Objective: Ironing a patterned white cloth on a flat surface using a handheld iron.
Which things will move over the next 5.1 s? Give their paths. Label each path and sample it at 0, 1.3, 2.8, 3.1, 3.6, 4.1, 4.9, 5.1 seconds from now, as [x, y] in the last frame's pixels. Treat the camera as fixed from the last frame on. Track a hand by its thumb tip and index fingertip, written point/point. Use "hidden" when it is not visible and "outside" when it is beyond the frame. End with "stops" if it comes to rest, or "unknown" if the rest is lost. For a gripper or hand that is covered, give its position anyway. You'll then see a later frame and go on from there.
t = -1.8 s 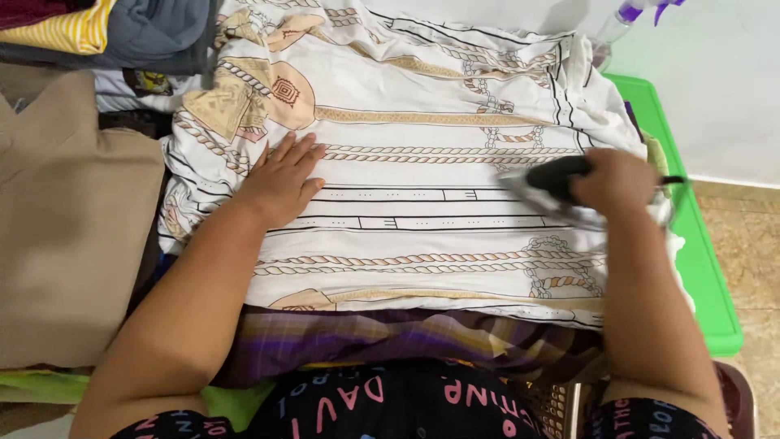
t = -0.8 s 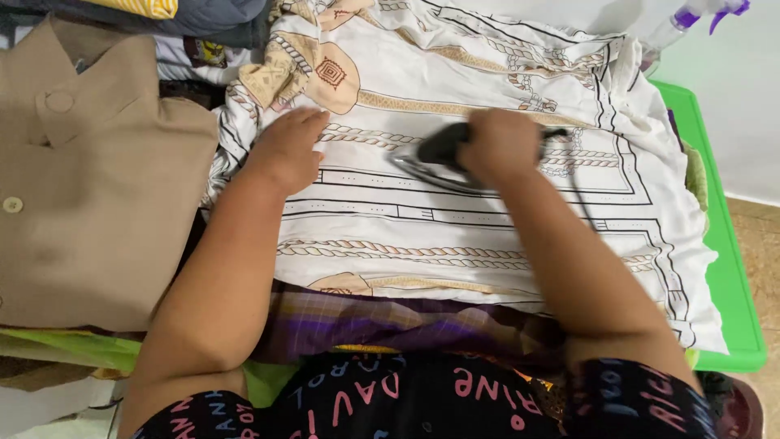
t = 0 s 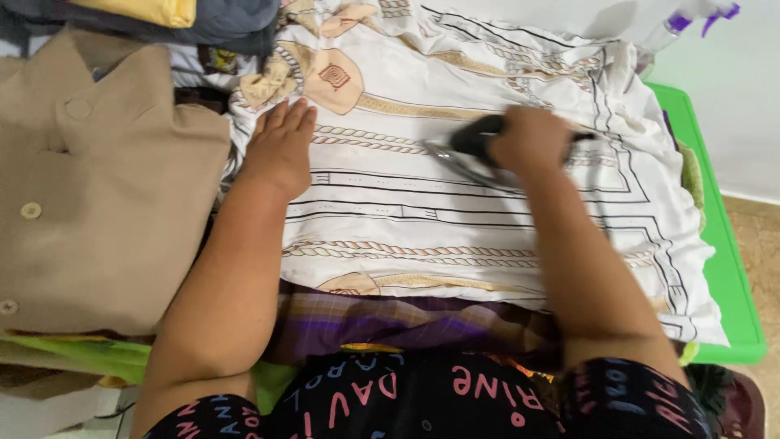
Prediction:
black and silver iron: [497, 152] [556, 228] [563, 199] [577, 202] [536, 153] [565, 114] [503, 132] [586, 122]
left hand: [292, 151]/[309, 109] [385, 201]/[385, 154] [384, 200]/[388, 153] [384, 200]/[385, 152] [357, 152]/[347, 117] [348, 148]/[331, 111] [342, 146]/[331, 114] [342, 147]/[330, 113]
right hand: [504, 140]/[505, 129] [564, 224]/[570, 210] [577, 203]/[578, 186] [588, 195]/[587, 187] [545, 150]/[547, 137] [577, 100]/[575, 91] [511, 126]/[510, 113] [597, 106]/[600, 101]

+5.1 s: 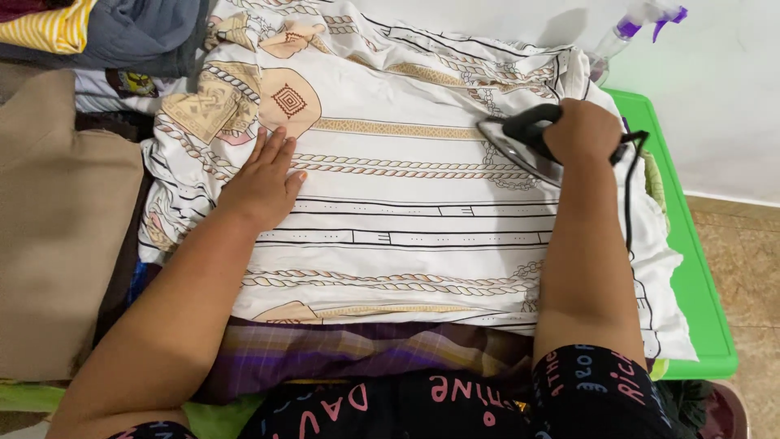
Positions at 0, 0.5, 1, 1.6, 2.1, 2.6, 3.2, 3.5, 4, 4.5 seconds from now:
black and silver iron: [546, 141] [413, 191] [526, 150] [533, 147] [414, 192] [551, 146] [496, 170] [616, 171] [529, 237] [735, 216]
left hand: [300, 172]/[289, 138] [301, 173]/[292, 141] [301, 173]/[291, 139] [305, 174]/[295, 140] [302, 175]/[294, 141] [304, 176]/[294, 143] [304, 177]/[295, 142] [310, 175]/[300, 141] [306, 178]/[297, 144] [374, 333]/[392, 293]
right hand: [555, 126]/[558, 120] [419, 175]/[420, 167] [532, 140]/[533, 129] [539, 138]/[542, 128] [419, 181]/[418, 171] [556, 134]/[559, 124] [485, 164]/[489, 155] [624, 159]/[629, 154] [507, 227]/[513, 222] [750, 209]/[756, 204]

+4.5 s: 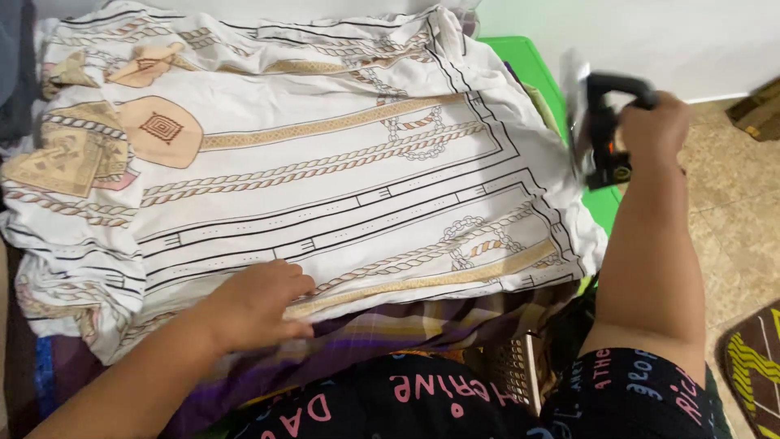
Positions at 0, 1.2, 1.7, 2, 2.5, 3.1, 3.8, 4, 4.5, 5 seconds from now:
black and silver iron: [602, 126] [639, 136] [639, 136] [639, 136] [639, 136] [639, 136] [404, 222] [481, 149] [396, 236] [472, 195]
white rope-patterned cloth: [311, 168] [324, 148] [220, 64] [225, 51] [296, 137] [305, 161] [302, 150] stops
left hand: [307, 342]/[317, 297] [162, 249]/[178, 213] outside unknown
right hand: [625, 113]/[629, 107] [637, 234]/[635, 217] unknown

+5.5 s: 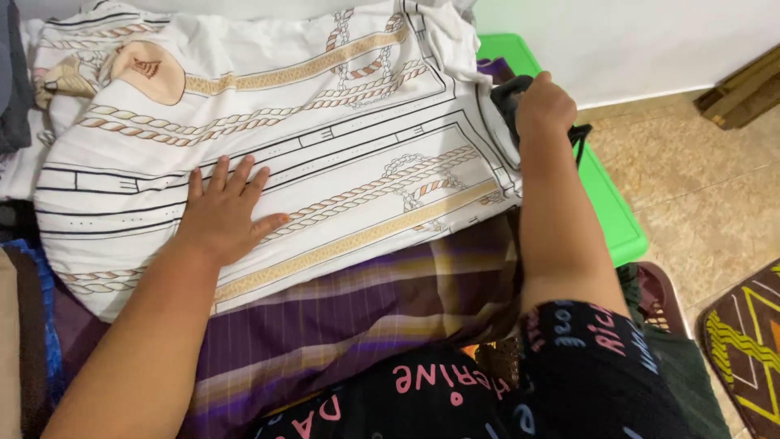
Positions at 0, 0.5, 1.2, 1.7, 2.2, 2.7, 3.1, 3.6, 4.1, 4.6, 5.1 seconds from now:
black and silver iron: [512, 117] [523, 157] [517, 147] [508, 114] [507, 106] [518, 145] [494, 94] [536, 151] [415, 216] [449, 179] [442, 180]
left hand: [286, 218]/[263, 168] [285, 218]/[264, 169] [286, 219]/[264, 168] [287, 220]/[266, 171] [287, 220]/[267, 169] [285, 218]/[262, 168] [287, 221]/[267, 170] [287, 215]/[264, 167] [283, 220]/[261, 170] [277, 214]/[265, 176] [241, 185]/[245, 167]
right hand: [527, 96]/[541, 89] [549, 132]/[555, 127] [538, 120]/[549, 110] [531, 87]/[541, 85] [532, 82]/[540, 78] [543, 122]/[548, 114] [513, 70]/[525, 65] [561, 118]/[570, 111] [426, 203]/[426, 189] [455, 174]/[456, 160] [450, 172]/[452, 157]

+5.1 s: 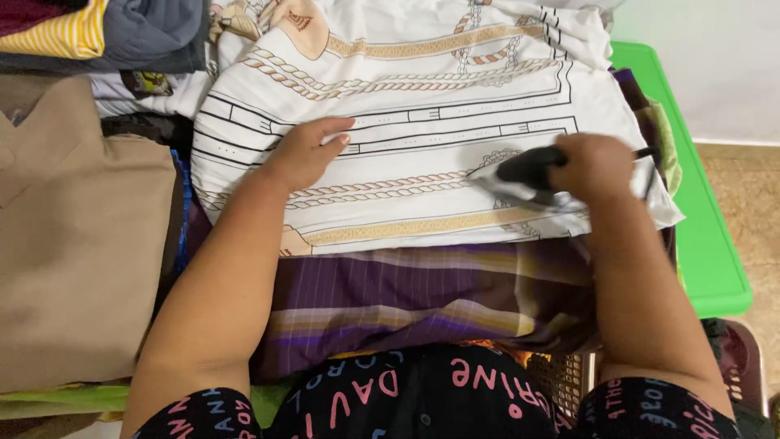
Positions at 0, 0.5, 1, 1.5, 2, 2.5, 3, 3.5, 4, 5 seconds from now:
black and silver iron: [546, 178] [388, 220] [493, 161] [394, 225] [444, 198] [386, 212] [510, 143] [400, 205] [443, 180] [390, 227]
left hand: [348, 144]/[353, 128] [333, 133]/[342, 124] [327, 127]/[338, 123] [334, 126]/[345, 123] [335, 125]/[345, 122] [334, 114]/[347, 116] [321, 111]/[337, 112] stops
right hand: [550, 172]/[555, 158] [407, 200]/[408, 188] [494, 155]/[497, 143] [420, 228]/[385, 195] [459, 198]/[450, 171] [402, 200]/[404, 179] [512, 136]/[516, 127] [413, 187]/[416, 173] [454, 178]/[454, 163] [401, 218]/[403, 199]

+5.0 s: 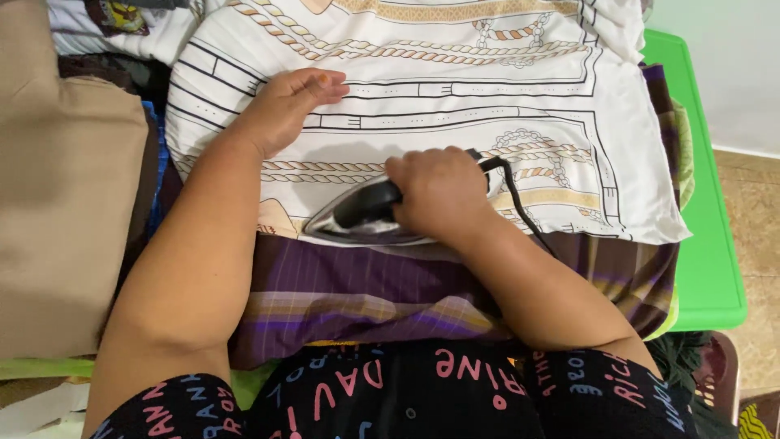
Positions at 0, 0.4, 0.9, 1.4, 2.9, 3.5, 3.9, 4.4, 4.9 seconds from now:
black and silver iron: [388, 207] [519, 131] [416, 167] [419, 178] [506, 199] [472, 213] [384, 221] [498, 195] [437, 215]
left hand: [330, 79]/[343, 83] [327, 80]/[341, 84] [327, 81]/[341, 83] [325, 80]/[340, 84] [339, 93]/[345, 87] [334, 89]/[343, 85] [337, 89]/[344, 85] [329, 87]/[339, 85] [330, 89]/[340, 85]
right hand: [400, 198]/[404, 179] [523, 124]/[531, 114] [430, 162]/[436, 148] [437, 169]/[442, 154] [515, 189]/[523, 179] [479, 197]/[485, 190] [401, 221]/[402, 198] [503, 187]/[512, 176] [451, 213]/[453, 195]

